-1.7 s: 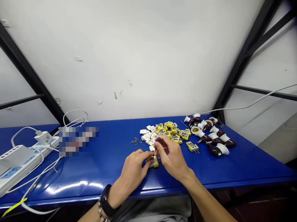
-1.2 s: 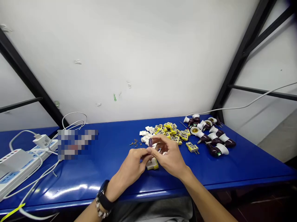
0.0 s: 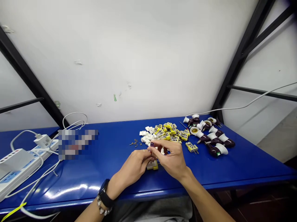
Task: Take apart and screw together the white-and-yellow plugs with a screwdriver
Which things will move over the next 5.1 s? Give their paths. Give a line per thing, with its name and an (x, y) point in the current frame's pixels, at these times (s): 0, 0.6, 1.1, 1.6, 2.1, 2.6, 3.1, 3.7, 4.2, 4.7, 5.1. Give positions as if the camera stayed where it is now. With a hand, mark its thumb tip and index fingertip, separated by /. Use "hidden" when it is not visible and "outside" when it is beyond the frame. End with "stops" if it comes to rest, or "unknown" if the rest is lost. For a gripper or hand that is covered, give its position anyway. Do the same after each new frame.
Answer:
purple-handled screwdriver: (152, 148) (152, 149) (152, 148) (177, 130) (178, 142) (177, 143) (177, 143) (163, 159) (161, 165) (162, 165) (167, 156)
white-and-yellow plug: (153, 165) (152, 165) (152, 166) (151, 168) (116, 139) (117, 136) stops
yellow plug body: (170, 146) (170, 146) (170, 146) (170, 146) (170, 146) (170, 145) (174, 145) (155, 170) stops
white plug cover: hidden hidden hidden (153, 149) (153, 149) (153, 149) (151, 151) (152, 163) (150, 169) stops
left hand: (152, 156)/(155, 164) (151, 158)/(157, 162) (150, 159)/(154, 165) (150, 173)/(153, 166) (117, 139)/(117, 137) (143, 149)/(146, 145) (149, 154)/(151, 152) (148, 165)/(150, 160) (147, 174)/(149, 170) (150, 170)/(157, 171) (144, 165)/(151, 154)
right hand: (151, 147)/(148, 142) (152, 145)/(147, 140) (150, 147)/(147, 145) (172, 131)/(169, 126) (172, 149)/(173, 141) (172, 149)/(173, 142) (177, 146)/(176, 146) (163, 162)/(158, 161) (157, 180)/(159, 169) (157, 178)/(161, 169) (161, 171)/(164, 160)

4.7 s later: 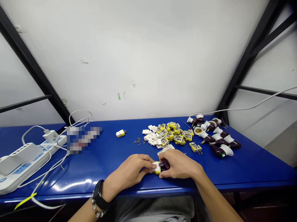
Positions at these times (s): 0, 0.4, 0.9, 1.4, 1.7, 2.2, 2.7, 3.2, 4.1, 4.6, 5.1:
purple-handled screwdriver: (165, 164) (171, 156) (173, 148) (182, 139) (172, 142) (169, 142) (168, 143) (164, 148) (159, 151) stops
small dark screw: hidden hidden hidden hidden hidden (145, 147) (153, 152) (156, 164) hidden hidden hidden
left hand: (153, 169)/(160, 170) (148, 163)/(155, 153) (138, 145)/(138, 147) (147, 147)/(148, 146) (147, 152)/(145, 152) (145, 149)/(144, 146) (153, 155)/(152, 150) (154, 158)/(159, 157) (156, 161)/(160, 159) (155, 162)/(160, 162) (155, 162)/(158, 162)
right hand: (161, 177)/(164, 168) (165, 170)/(168, 160) (165, 152)/(168, 152) (174, 134)/(172, 135) (179, 136)/(175, 137) (176, 137)/(173, 137) (175, 136)/(171, 138) (161, 143)/(161, 144) (154, 148)/(156, 150) (154, 151)/(153, 149) (155, 150)/(157, 149)

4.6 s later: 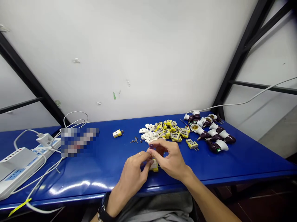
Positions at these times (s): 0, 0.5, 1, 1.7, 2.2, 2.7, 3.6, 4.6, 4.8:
purple-handled screwdriver: (152, 150) (153, 149) (149, 150) (151, 150) (151, 149) (187, 129) (175, 153) (164, 160) (163, 159)
yellow plug body: (155, 166) (155, 166) (156, 167) (156, 166) (156, 166) (153, 165) (112, 142) stops
white plug cover: (154, 165) (154, 164) (153, 165) (153, 164) (153, 164) (151, 164) (111, 141) stops
yellow plug body: (192, 144) (192, 144) (192, 144) (192, 144) (192, 144) (182, 150) (166, 159) (156, 164) (155, 163)
white plug cover: hidden hidden hidden hidden hidden (160, 153) (159, 153) (139, 157) (139, 159)
left hand: (151, 160)/(156, 160) (151, 160)/(155, 160) (150, 160)/(153, 163) (149, 159)/(152, 166) (150, 159)/(152, 166) (149, 169)/(153, 163) (156, 165)/(159, 158) (141, 158)/(144, 152) (139, 161)/(144, 156)
right hand: (149, 150)/(148, 147) (150, 149)/(152, 147) (148, 152)/(148, 152) (150, 149)/(145, 146) (150, 149)/(147, 146) (178, 127)/(174, 124) (169, 160)/(176, 159) (160, 170)/(160, 161) (159, 168)/(158, 160)

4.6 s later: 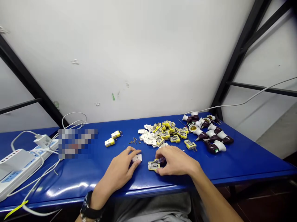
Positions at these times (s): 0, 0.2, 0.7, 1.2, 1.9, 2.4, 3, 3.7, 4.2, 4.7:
purple-handled screwdriver: (161, 160) (161, 159) (159, 158) (159, 157) (163, 142) (177, 130) (167, 135) (163, 139) (155, 145) (152, 146)
white plug cover: (137, 158) (137, 160) (150, 161) stops
small dark screw: hidden hidden hidden hidden hidden hidden (145, 142) (153, 154) hidden hidden
left hand: (138, 159)/(142, 153) (136, 162)/(142, 157) (149, 165)/(152, 161) (147, 164)/(151, 160) (129, 145)/(128, 148) (145, 144)/(145, 144) (146, 142)/(145, 139) (148, 146)/(147, 138) (151, 155)/(156, 154) (147, 156)/(151, 162)
right hand: (158, 171)/(158, 161) (156, 169)/(156, 161) (155, 169)/(152, 158) (153, 171)/(152, 155) (152, 150)/(156, 143) (178, 128)/(171, 129) (175, 129)/(168, 131) (165, 132)/(161, 136) (151, 141)/(151, 146) (148, 146)/(146, 144)

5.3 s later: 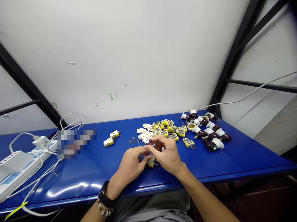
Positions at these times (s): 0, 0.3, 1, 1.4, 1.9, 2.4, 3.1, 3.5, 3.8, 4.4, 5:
purple-handled screwdriver: (150, 146) (149, 145) (145, 148) (147, 146) (148, 147) (149, 146) (168, 142) (164, 143) (166, 142) (166, 143) (168, 140)
yellow plug body: (151, 162) (151, 162) (150, 161) (150, 161) (151, 161) (151, 161) (112, 155) (107, 149) stops
white plug cover: (150, 160) (149, 161) (148, 160) (148, 160) (149, 160) (149, 160) (111, 154) (106, 148) stops
white plug cover: hidden hidden hidden hidden hidden hidden hidden hidden (149, 142) (142, 143) (138, 164)
left hand: (148, 156)/(151, 158) (147, 156)/(151, 159) (145, 156)/(151, 159) (145, 155)/(149, 158) (145, 155)/(150, 159) (145, 156)/(152, 157) (110, 158)/(109, 157) (131, 145)/(136, 141) (150, 145)/(151, 145) (144, 146)/(144, 148) (137, 166)/(142, 163)
right hand: (146, 145)/(148, 144) (148, 144)/(145, 141) (147, 145)/(141, 145) (145, 146)/(142, 145) (146, 144)/(145, 144) (147, 143)/(150, 146) (164, 143)/(165, 142) (161, 145)/(162, 141) (163, 144)/(165, 142) stops

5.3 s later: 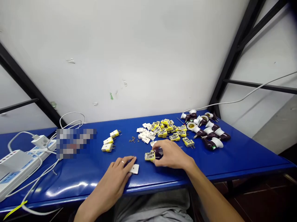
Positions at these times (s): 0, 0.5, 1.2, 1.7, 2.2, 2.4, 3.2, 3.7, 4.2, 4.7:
purple-handled screwdriver: (159, 153) (157, 156) (156, 156) (157, 153) (160, 144) (162, 143) (168, 140) (165, 138) (160, 140) (155, 145)
white plug cover: (135, 169) (145, 157) stops
small dark screw: hidden hidden hidden hidden hidden hidden (151, 150) (149, 147) (148, 155) (147, 156)
left hand: (130, 173)/(138, 160) (143, 160)/(147, 158) (144, 160)/(149, 158) (147, 160)/(152, 153) (134, 143)/(135, 144) (134, 143)/(137, 142) (149, 150)/(153, 150) (147, 149)/(151, 147) (148, 158)/(149, 145) (147, 165)/(149, 153)
right hand: (155, 160)/(153, 152) (151, 166)/(150, 154) (151, 165)/(149, 155) (153, 167)/(151, 151) (149, 152)/(152, 146) (150, 147)/(154, 145) (177, 127)/(170, 133) (173, 130)/(166, 136) (158, 136)/(156, 141) (150, 140)/(150, 145)

